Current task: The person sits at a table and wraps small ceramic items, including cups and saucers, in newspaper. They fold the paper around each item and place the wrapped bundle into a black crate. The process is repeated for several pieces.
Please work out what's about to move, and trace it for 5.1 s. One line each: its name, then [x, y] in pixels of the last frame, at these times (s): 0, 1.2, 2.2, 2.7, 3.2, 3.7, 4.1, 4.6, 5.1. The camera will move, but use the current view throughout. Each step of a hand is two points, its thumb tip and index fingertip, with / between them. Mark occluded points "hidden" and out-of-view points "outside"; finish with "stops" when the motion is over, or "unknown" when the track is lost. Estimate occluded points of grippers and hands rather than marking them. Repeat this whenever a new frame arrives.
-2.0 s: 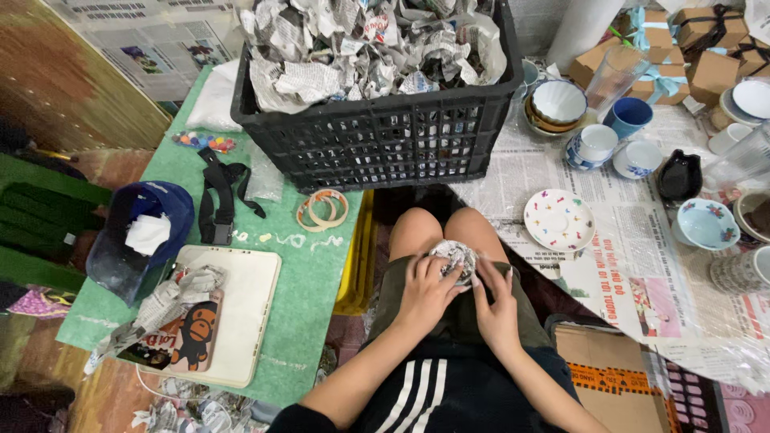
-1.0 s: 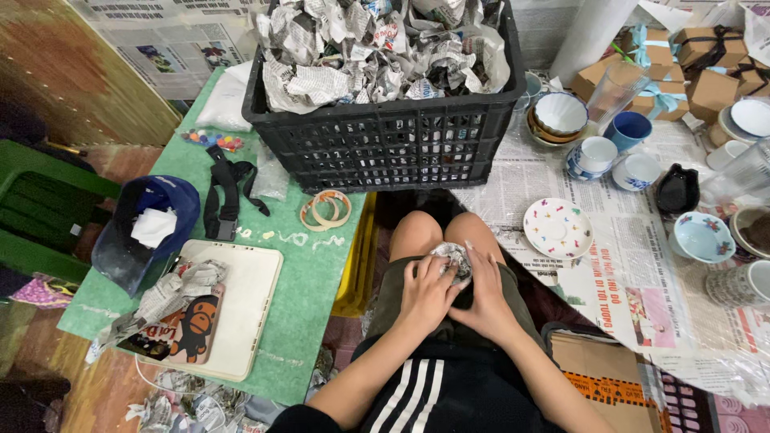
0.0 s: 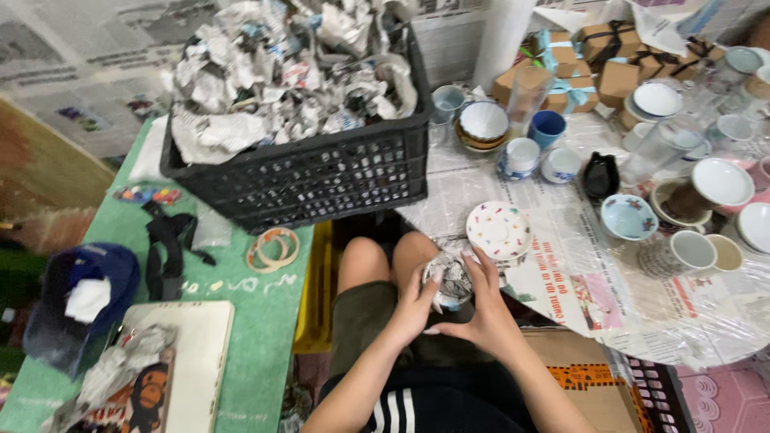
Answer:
newspaper-wrapped cup: [449, 278] [582, 138] [583, 134] [584, 131] [584, 131] [584, 131] [584, 131] [584, 131] hidden
small blue and white teacup: [521, 154] [521, 154] [533, 154] [425, 256] [413, 280] [417, 277] [426, 207] [381, 148] [439, 81]
large crumpled newspaper sheet: [392, 84] [392, 84] [392, 84] [392, 84] [392, 84] [378, 59] outside outside hidden
crumpled newspaper piece with red and blue print: hidden hidden hidden hidden hidden hidden hidden [339, 54] [396, 59]
left hand: [436, 277]/[437, 262] [476, 232]/[479, 218] [507, 191]/[524, 181] [416, 280]/[426, 275] [412, 176]/[398, 152] [377, 43]/[372, 51] [306, 14]/outside outside [353, 74]/[345, 46]
right hand: [438, 330]/[469, 256] [564, 158]/[602, 121] [568, 141]/[554, 149] [433, 290]/[425, 235] [407, 306]/[421, 258] [417, 300]/[423, 256] [430, 228]/[433, 187] [382, 165]/[383, 125] [450, 88]/[448, 69]

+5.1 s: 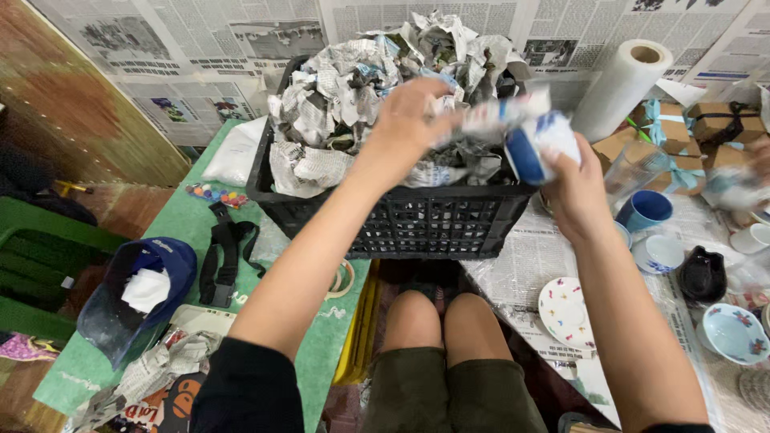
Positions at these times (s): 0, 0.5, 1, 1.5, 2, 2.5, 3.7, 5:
small blue and white teacup: [541, 148] [528, 254] [522, 249] [532, 242] stops
newspaper sheet with blue headline: hidden hidden hidden hidden hidden hidden [496, 90] [484, 253]
crumpled newspaper wad: hidden hidden hidden [489, 87] [497, 95] [503, 142] hidden hidden
left hand: [446, 121]/[445, 93] [423, 163]/[406, 142] [508, 161]/[513, 101] [413, 165]/[399, 129] [419, 166]/[401, 122] [432, 170]/[432, 132] [483, 87]/[473, 86] [471, 261]/[468, 245]
right hand: [548, 154]/[546, 132] [518, 277]/[532, 238] [509, 271]/[537, 224] [494, 113]/[504, 81] [513, 105]/[522, 85] [507, 164]/[507, 157] [505, 98]/[512, 88] [492, 272]/[497, 272]

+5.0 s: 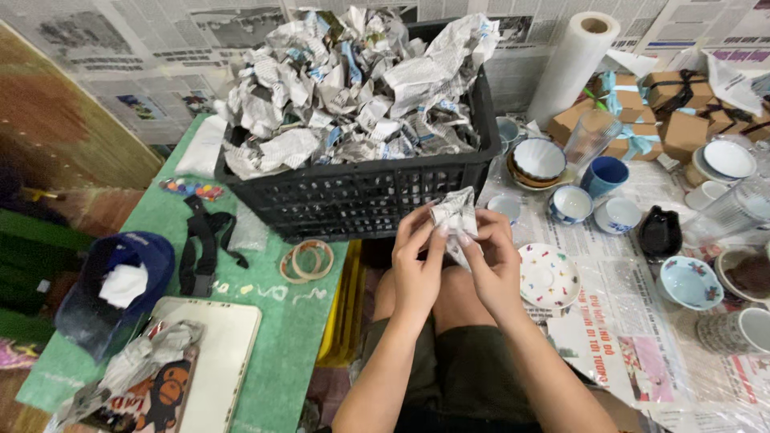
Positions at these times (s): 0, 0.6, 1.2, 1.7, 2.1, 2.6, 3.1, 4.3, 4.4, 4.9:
small blue and white teacup: [504, 209] [504, 209] [504, 209] [504, 209] [504, 209] [504, 209] [505, 216] [443, 319] stops
newspaper sheet with blue headline: [455, 223] [461, 287] [462, 301] [470, 266] [451, 294] [452, 317] [456, 316] [462, 320] [462, 319] [461, 328]
left hand: [442, 231]/[439, 216] [414, 268]/[393, 260] [409, 277]/[416, 276] [445, 297]/[435, 301] [382, 292]/[382, 300] [385, 332]/[363, 297] [394, 299]/[386, 288] [440, 331]/[438, 314] [442, 339]/[436, 323] [444, 340]/[431, 328]
right hand: [464, 240]/[468, 239] [506, 275]/[511, 277] [525, 264]/[533, 256] [473, 294]/[467, 281] [507, 306]/[499, 296] [532, 305]/[544, 278] [499, 225]/[508, 216] [477, 319]/[476, 285] [474, 282]/[482, 252] [456, 290]/[452, 281]

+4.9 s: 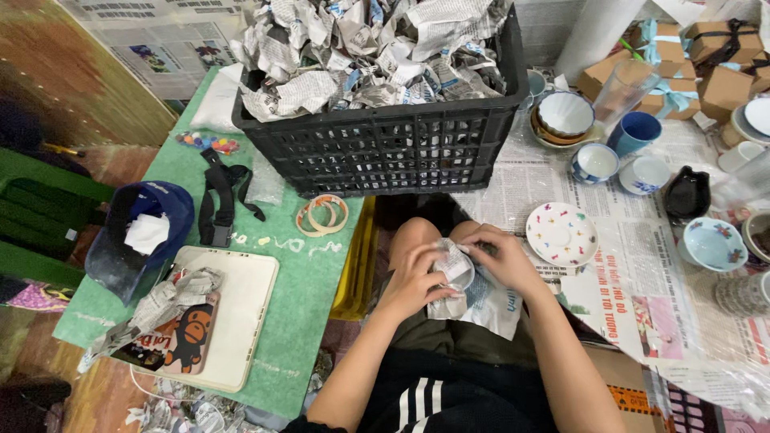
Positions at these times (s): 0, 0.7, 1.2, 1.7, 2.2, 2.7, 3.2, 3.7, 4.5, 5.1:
newspaper sheet with blue headline: [472, 286] [469, 278] [458, 270] [455, 263] [457, 263] [454, 263] [453, 268] [451, 270] [463, 272] [470, 269]
left hand: [454, 297]/[442, 285] [455, 290]/[441, 280] [454, 280]/[449, 256] [452, 291]/[449, 272] [444, 278]/[441, 267] [455, 294]/[453, 261] [457, 249]/[459, 233] [453, 293]/[458, 264] [463, 281]/[456, 270] [466, 283]/[460, 271]
right hand: [469, 250]/[465, 241] [485, 300]/[484, 290] [462, 303]/[466, 274] [456, 271]/[463, 264] [465, 312]/[488, 241] [458, 291]/[459, 276] [455, 299]/[457, 287] [456, 294]/[459, 281] [472, 243]/[467, 209] outside

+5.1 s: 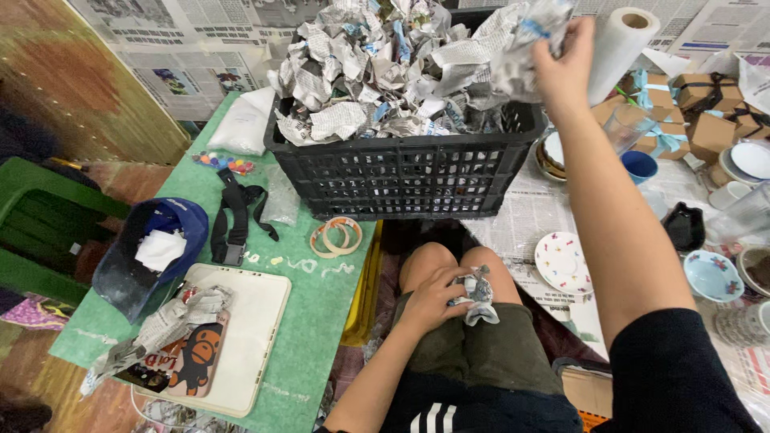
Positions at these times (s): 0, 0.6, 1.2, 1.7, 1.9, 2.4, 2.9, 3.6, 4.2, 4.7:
newspaper sheet with blue headline: [476, 295] [464, 299] [459, 295] [465, 289] [473, 293] [468, 290] [467, 292] [461, 290] stops
small newspaper scrap with blue print: [529, 46] [481, 277] [461, 286] hidden hidden hidden hidden hidden hidden hidden
left hand: [473, 309]/[467, 296] [469, 308]/[453, 265] [467, 306]/[450, 274] [467, 293]/[462, 273] [472, 291]/[470, 264] [466, 289]/[465, 268] [475, 303]/[468, 279] [467, 300]/[458, 295] [473, 300]/[463, 278] [453, 282]/[444, 261]
right hand: [537, 40]/[559, 23] [488, 306]/[478, 291] [479, 301]/[478, 284] [480, 305]/[498, 281] [477, 319]/[490, 296] [477, 314]/[486, 301] [489, 303]/[489, 296] [481, 306]/[486, 300] [477, 318]/[484, 300] [481, 309]/[485, 291]

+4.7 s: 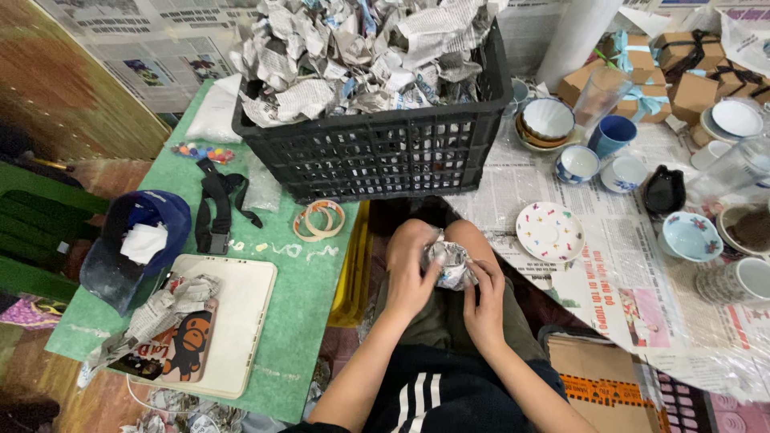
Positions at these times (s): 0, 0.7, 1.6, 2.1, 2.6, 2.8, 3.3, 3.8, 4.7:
newspaper sheet with blue headline: [448, 265] [458, 268] [480, 269] [468, 275] [479, 264] [481, 259] [542, 239] [652, 151] [635, 153]
left hand: [439, 257]/[430, 238] [476, 281]/[451, 236] [484, 308]/[456, 223] [449, 253]/[453, 261] [455, 249]/[434, 224] [456, 240]/[473, 237] [527, 217]/[527, 218] [504, 243]/[501, 227] [492, 216]/[488, 213]
right hand: [468, 282]/[471, 264] [477, 281]/[479, 261] [464, 302]/[487, 242] [453, 293]/[481, 241] [459, 278]/[475, 243] [461, 274]/[479, 234] [533, 261]/[546, 205] [619, 160]/[676, 137] [635, 198]/[644, 181]

